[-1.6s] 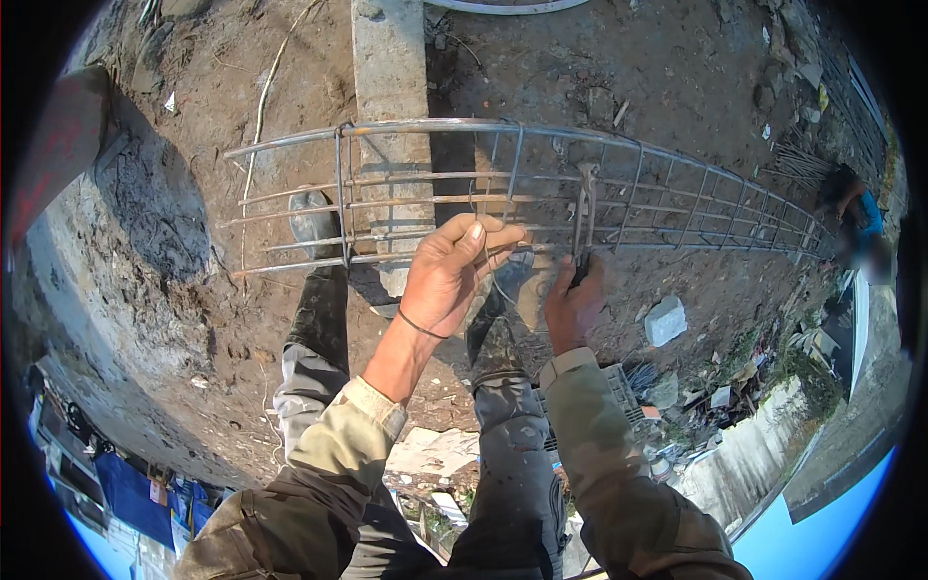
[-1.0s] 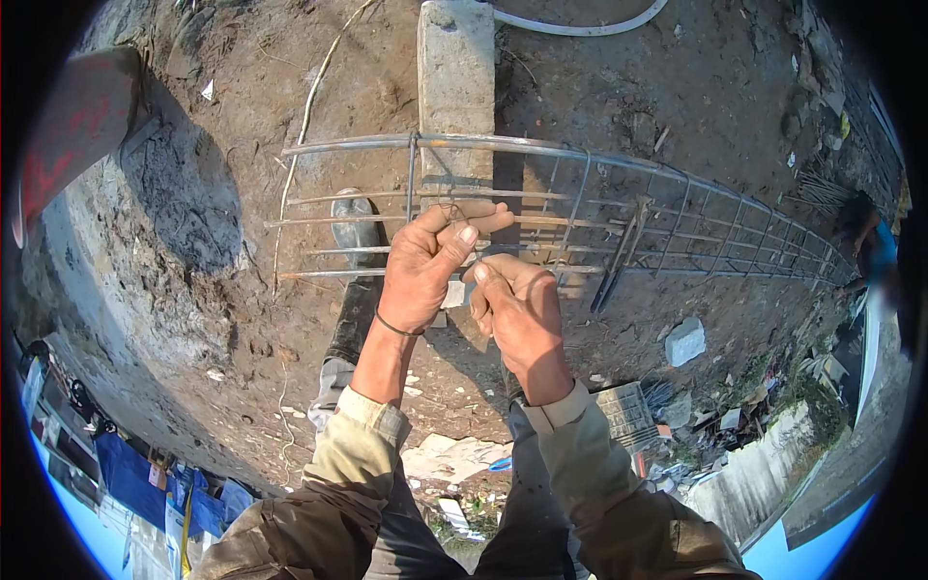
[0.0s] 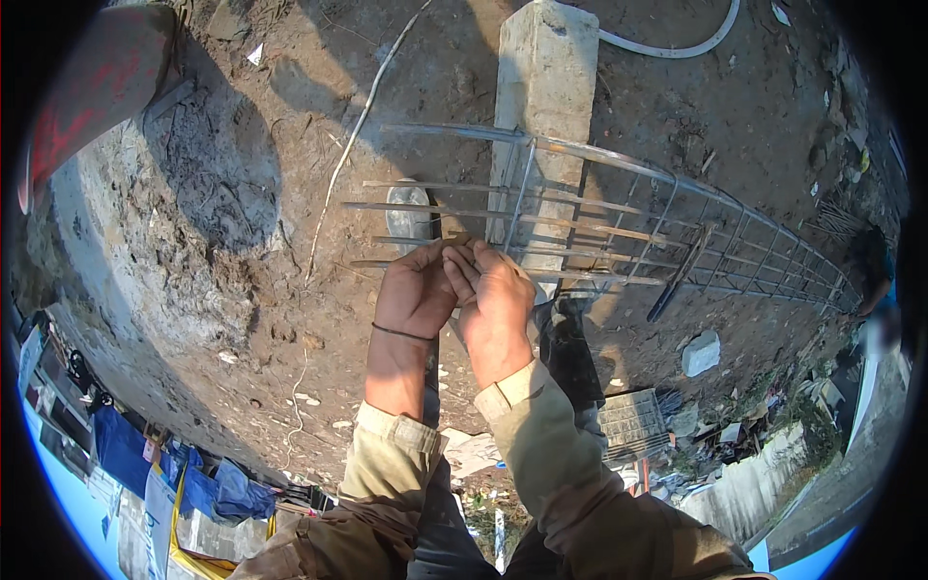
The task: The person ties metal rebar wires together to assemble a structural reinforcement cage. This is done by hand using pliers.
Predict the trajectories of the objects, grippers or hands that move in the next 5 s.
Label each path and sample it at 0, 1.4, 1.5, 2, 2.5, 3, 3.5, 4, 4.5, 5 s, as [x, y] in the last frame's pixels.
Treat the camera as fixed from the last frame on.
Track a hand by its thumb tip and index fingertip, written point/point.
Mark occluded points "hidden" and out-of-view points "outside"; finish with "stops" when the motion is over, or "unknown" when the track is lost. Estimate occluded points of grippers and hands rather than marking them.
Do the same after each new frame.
thin tie wire: [452, 246] [507, 233] [509, 230] [516, 213] [514, 228] [505, 226] [505, 225] [510, 212] [517, 221] [516, 223]
left hand: [435, 240]/[462, 235] [499, 218]/[510, 224] [502, 219]/[515, 226] [517, 219]/[520, 218] [509, 225]/[517, 224] [496, 222]/[514, 221] [483, 215]/[500, 200] [483, 212]/[503, 209] [478, 199]/[498, 198] [495, 202]/[516, 211]
right hand: [485, 238]/[475, 241] [506, 243]/[500, 240] [509, 240]/[503, 239] [532, 210]/[533, 195] [531, 232]/[523, 230] [514, 216]/[519, 199] [540, 246]/[530, 225] [522, 197]/[536, 196] [536, 243]/[535, 222] [532, 228]/[533, 225]

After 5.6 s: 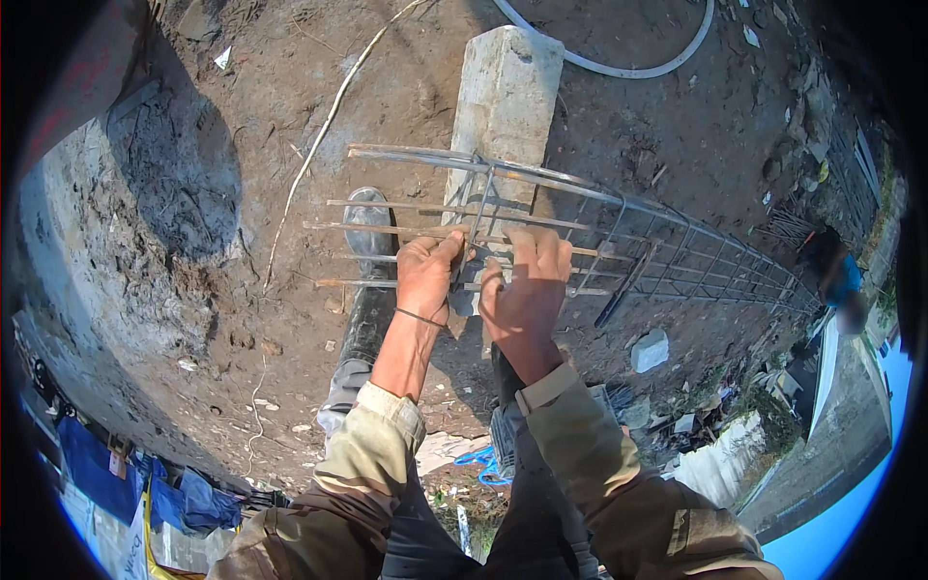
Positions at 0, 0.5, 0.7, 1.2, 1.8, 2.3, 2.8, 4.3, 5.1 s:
metal pliers with dark handles: [626, 283] [626, 283] [626, 283] [635, 276] [534, 314] [516, 297] [531, 279] [524, 325] [535, 299]
thin tie wire: [470, 244] [457, 243] [458, 246] [464, 252] [477, 239] [486, 229] [485, 229] hidden hidden
left hand: [459, 234]/[467, 232] [434, 232]/[457, 229] [430, 234]/[450, 233] [441, 227]/[455, 229] [445, 229]/[469, 224] [452, 227]/[477, 219] [453, 226]/[481, 218] [518, 246]/[534, 260] [521, 236]/[539, 255]
right hand: [506, 252]/[515, 233] [470, 246]/[479, 252] [473, 248]/[468, 251] [605, 299]/[635, 279] [541, 347]/[547, 351] [525, 337]/[528, 326] [544, 318]/[560, 325] [555, 311]/[536, 354] [561, 337]/[578, 309]

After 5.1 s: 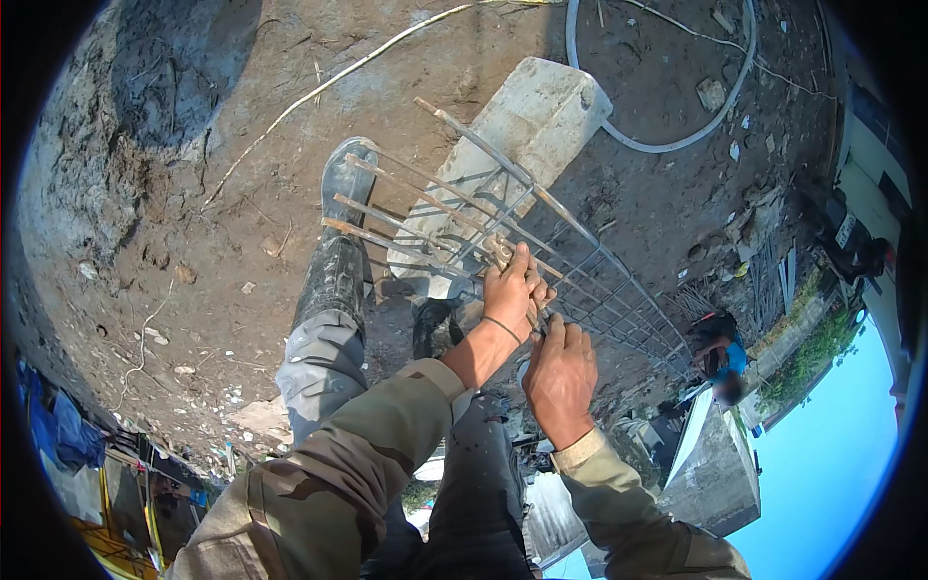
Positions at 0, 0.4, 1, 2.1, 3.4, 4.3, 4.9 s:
metal pliers with dark handles: [528, 300] [527, 312] [537, 301] [507, 310] [529, 404] [519, 425] [553, 337]
long steel rebar cage: [577, 273] [577, 273] [577, 273] [577, 273] [589, 281] [587, 229] [596, 237]
left hand: [525, 243]/[534, 264] [521, 245]/[531, 267] [530, 242]/[542, 262] [513, 264]/[523, 277] [593, 284]/[588, 271] [586, 260]/[571, 258] [575, 338]/[581, 315]
right hand: [537, 338]/[555, 318] [533, 323]/[533, 343] [547, 335]/[561, 326] [509, 351]/[506, 357] [499, 409]/[504, 378] [497, 427]/[497, 413] [539, 343]/[538, 346]

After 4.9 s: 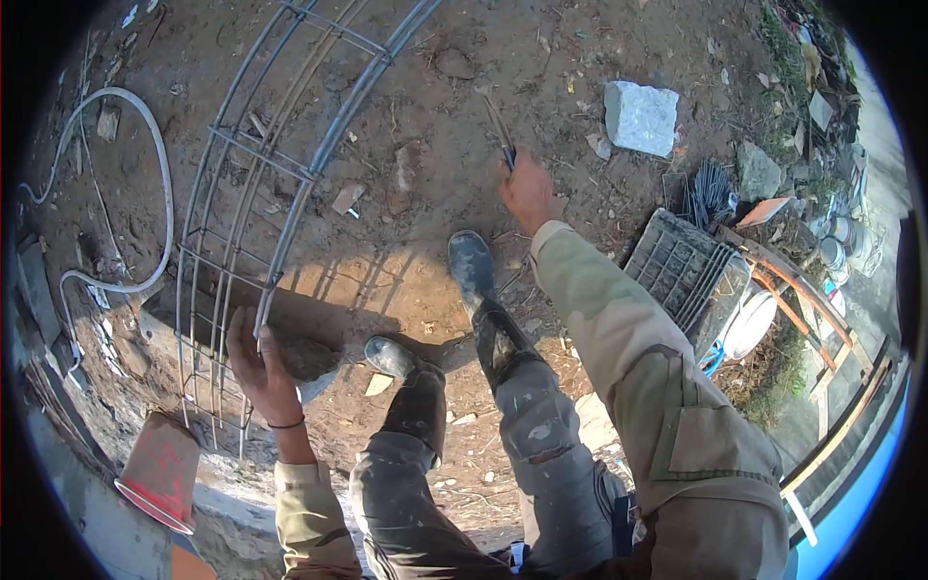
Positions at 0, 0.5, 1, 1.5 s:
metal pliers with dark handles: [500, 133] [460, 96] stops
long steel rebar cage: [271, 145] [249, 179] stops
left hand: [263, 325]/[241, 309] [446, 354]/[443, 350] [433, 361]/[428, 353] [422, 365]/[417, 351]
right hand: [499, 171]/[516, 163] [494, 238]/[490, 226] [503, 233]/[498, 227] [354, 228]/[353, 210]

